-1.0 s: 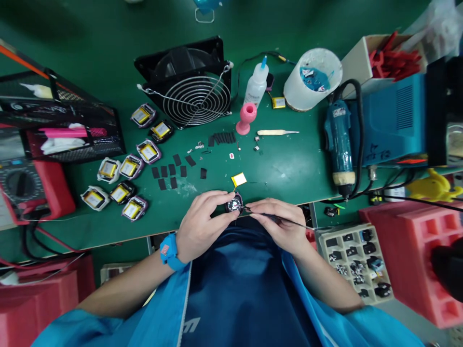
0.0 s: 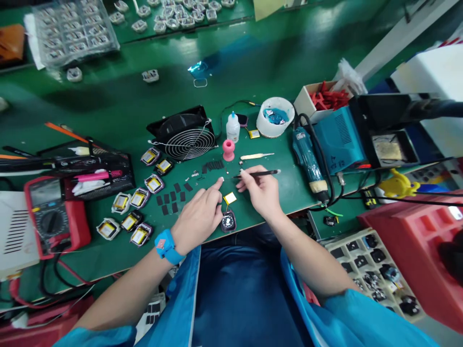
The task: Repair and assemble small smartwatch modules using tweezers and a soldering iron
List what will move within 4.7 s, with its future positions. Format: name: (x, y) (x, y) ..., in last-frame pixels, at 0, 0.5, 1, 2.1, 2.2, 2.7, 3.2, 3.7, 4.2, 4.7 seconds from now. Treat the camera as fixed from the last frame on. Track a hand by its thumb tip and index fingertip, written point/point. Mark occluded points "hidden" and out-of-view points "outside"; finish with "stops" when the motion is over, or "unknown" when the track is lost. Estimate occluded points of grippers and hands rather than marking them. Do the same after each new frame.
black tweezers: (258, 173) (272, 181) (275, 185) stops
left hand: (217, 206)/(221, 208) (230, 235)/(223, 212) (229, 231)/(227, 214) stops
right hand: (242, 172)/(242, 179) (257, 197)/(261, 196) (243, 244)/(237, 246) (241, 248)/(235, 247) (242, 247)/(236, 245) (238, 248)/(233, 245) (242, 242)/(236, 237) (237, 248)/(232, 245) (237, 247)/(231, 246) (244, 243)/(238, 241)

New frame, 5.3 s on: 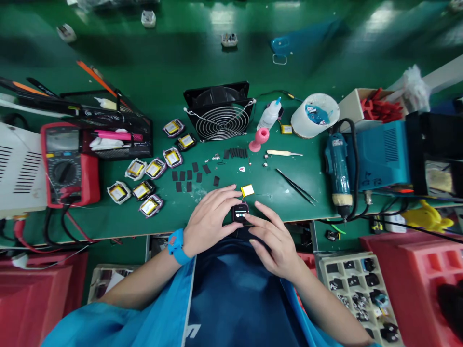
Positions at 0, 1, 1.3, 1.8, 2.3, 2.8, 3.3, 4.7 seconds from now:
smartwatch module: (240, 212) (251, 215) (253, 215) (256, 227) (238, 212) (229, 211) (229, 217) (230, 215)
small yellow-edged battery: (247, 191) (254, 194) (258, 196) (266, 210) (264, 217) (252, 204) (221, 199) hidden
left hand: (241, 221)/(244, 206) (247, 222)/(254, 207) (251, 223)/(255, 200) (248, 230)/(261, 204) (239, 209)/(241, 195) (229, 219)/(235, 199) (227, 202)/(228, 204) (219, 214)/(220, 216)
right hand: (253, 239)/(247, 234) (262, 228)/(261, 218) (262, 230)/(261, 215) (262, 240)/(268, 230) (253, 221)/(250, 211) (253, 208)/(243, 202) (238, 211)/(232, 211) (280, 196)/(281, 192)

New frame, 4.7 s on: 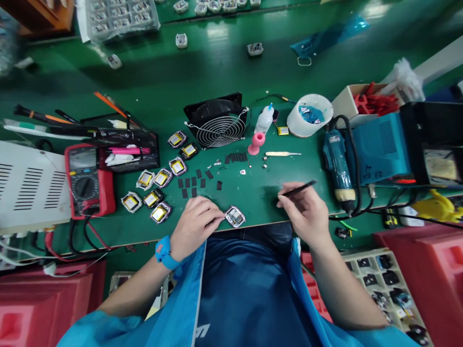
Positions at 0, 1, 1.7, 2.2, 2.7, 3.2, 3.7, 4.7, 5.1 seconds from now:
smartwatch module: (234, 217) (236, 217) (235, 217) (236, 215) (238, 217) (238, 217) (238, 217) (241, 207) (241, 204)
small yellow-edged battery: hidden hidden hidden hidden hidden hidden hidden (227, 217) (241, 225)
black tweezers: (297, 190) (272, 234) (269, 237) (272, 236) (273, 232) (272, 227) (271, 217) (275, 232) (279, 221)
left hand: (224, 217)/(225, 218) (230, 222)/(225, 227) (234, 221)/(220, 229) (231, 220)/(219, 228) (231, 220)/(238, 219) (231, 220)/(239, 219) (232, 220)/(240, 218) (242, 216)/(237, 204) (243, 217)/(240, 202)
right hand: (280, 196)/(281, 191) (250, 231)/(246, 232) (248, 233)/(242, 233) (250, 232)/(243, 232) (254, 227)/(247, 227) (251, 222)/(246, 221) (252, 215)/(248, 215) (259, 227)/(254, 224) (258, 215)/(253, 214)

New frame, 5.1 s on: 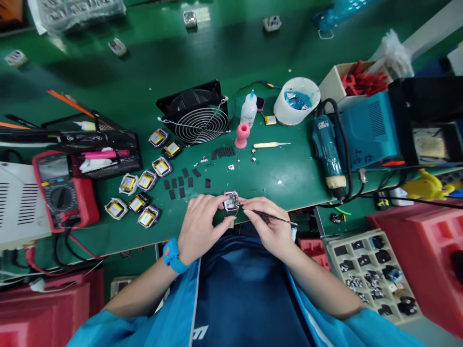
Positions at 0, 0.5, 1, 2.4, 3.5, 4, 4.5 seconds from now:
small yellow-edged battery: (231, 223) hidden hidden (215, 222) hidden hidden hidden
black tweezers: (268, 216) (267, 220) (264, 209) (252, 152) (269, 181) stops
dark-handled soldering iron: hidden hidden hidden outside outside (427, 175) (368, 220)
left hand: (233, 215)/(229, 200) (231, 212)/(239, 200) (231, 211)/(232, 198) (215, 185)/(219, 184) (218, 214)/(219, 217) (219, 212)/(221, 213) (221, 214)/(225, 215)
right hand: (247, 212)/(241, 212) (244, 217)/(240, 217) (243, 207)/(238, 207) (227, 153)/(228, 157) (307, 177)/(308, 173) unknown

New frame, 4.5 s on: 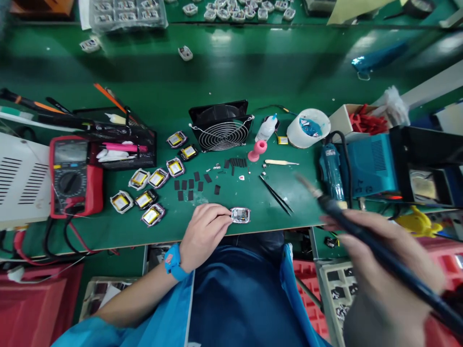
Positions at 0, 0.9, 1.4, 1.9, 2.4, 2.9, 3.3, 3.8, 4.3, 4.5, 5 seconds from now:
dark-handled soldering iron: (373, 246) (300, 248) (299, 247) (300, 247) (301, 248) (302, 247) (302, 247) (300, 246) (308, 236) (305, 236) (279, 231)
left hand: (229, 222)/(233, 223) (230, 224)/(233, 228) (229, 224)/(232, 230) (229, 225)/(230, 233) (229, 225)/(230, 232) (229, 225)/(230, 232) (228, 225)/(229, 234) (227, 224)/(229, 234) (213, 216)/(212, 224) (199, 207)/(200, 206) (199, 215)/(198, 209)
right hand: (340, 232)/(352, 216) (266, 239)/(270, 237) (265, 240)/(271, 237) (265, 240)/(270, 239) (267, 240)/(272, 239) (268, 238)/(272, 237) (268, 239)/(273, 237) (264, 238)/(269, 238) (290, 235)/(291, 223) (288, 234)/(283, 224) (266, 238)/(259, 237)

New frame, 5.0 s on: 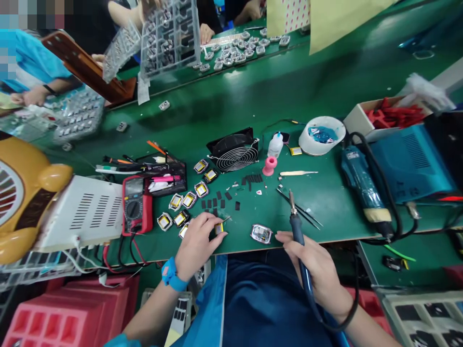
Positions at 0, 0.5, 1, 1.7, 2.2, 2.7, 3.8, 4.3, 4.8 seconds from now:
small yellow-edged battery: (218, 228) (202, 214) stops
black tweezers: (302, 210) (302, 210) (302, 210) (302, 210) (302, 210) (302, 210) (291, 211) (211, 233) (227, 241)
dark-handled soldering iron: (300, 243) (292, 238) (290, 237) (279, 231) (278, 233) (279, 234) (318, 207) (300, 239) (278, 234)
left hand: (223, 229)/(222, 223) (234, 230)/(232, 225) (264, 241)/(254, 240) (252, 235)/(256, 233) (248, 233)/(256, 233) (250, 233)/(254, 233) (245, 231)/(251, 230) (220, 234)/(224, 235) (248, 240)/(250, 241)
right hand: (289, 251)/(280, 250) (275, 247)/(278, 253) (273, 244)/(274, 247) (261, 244)/(260, 237) (262, 244)/(261, 239) (262, 244)/(261, 239) (295, 217)/(295, 225) (276, 255)/(283, 260) (263, 246)/(265, 250)

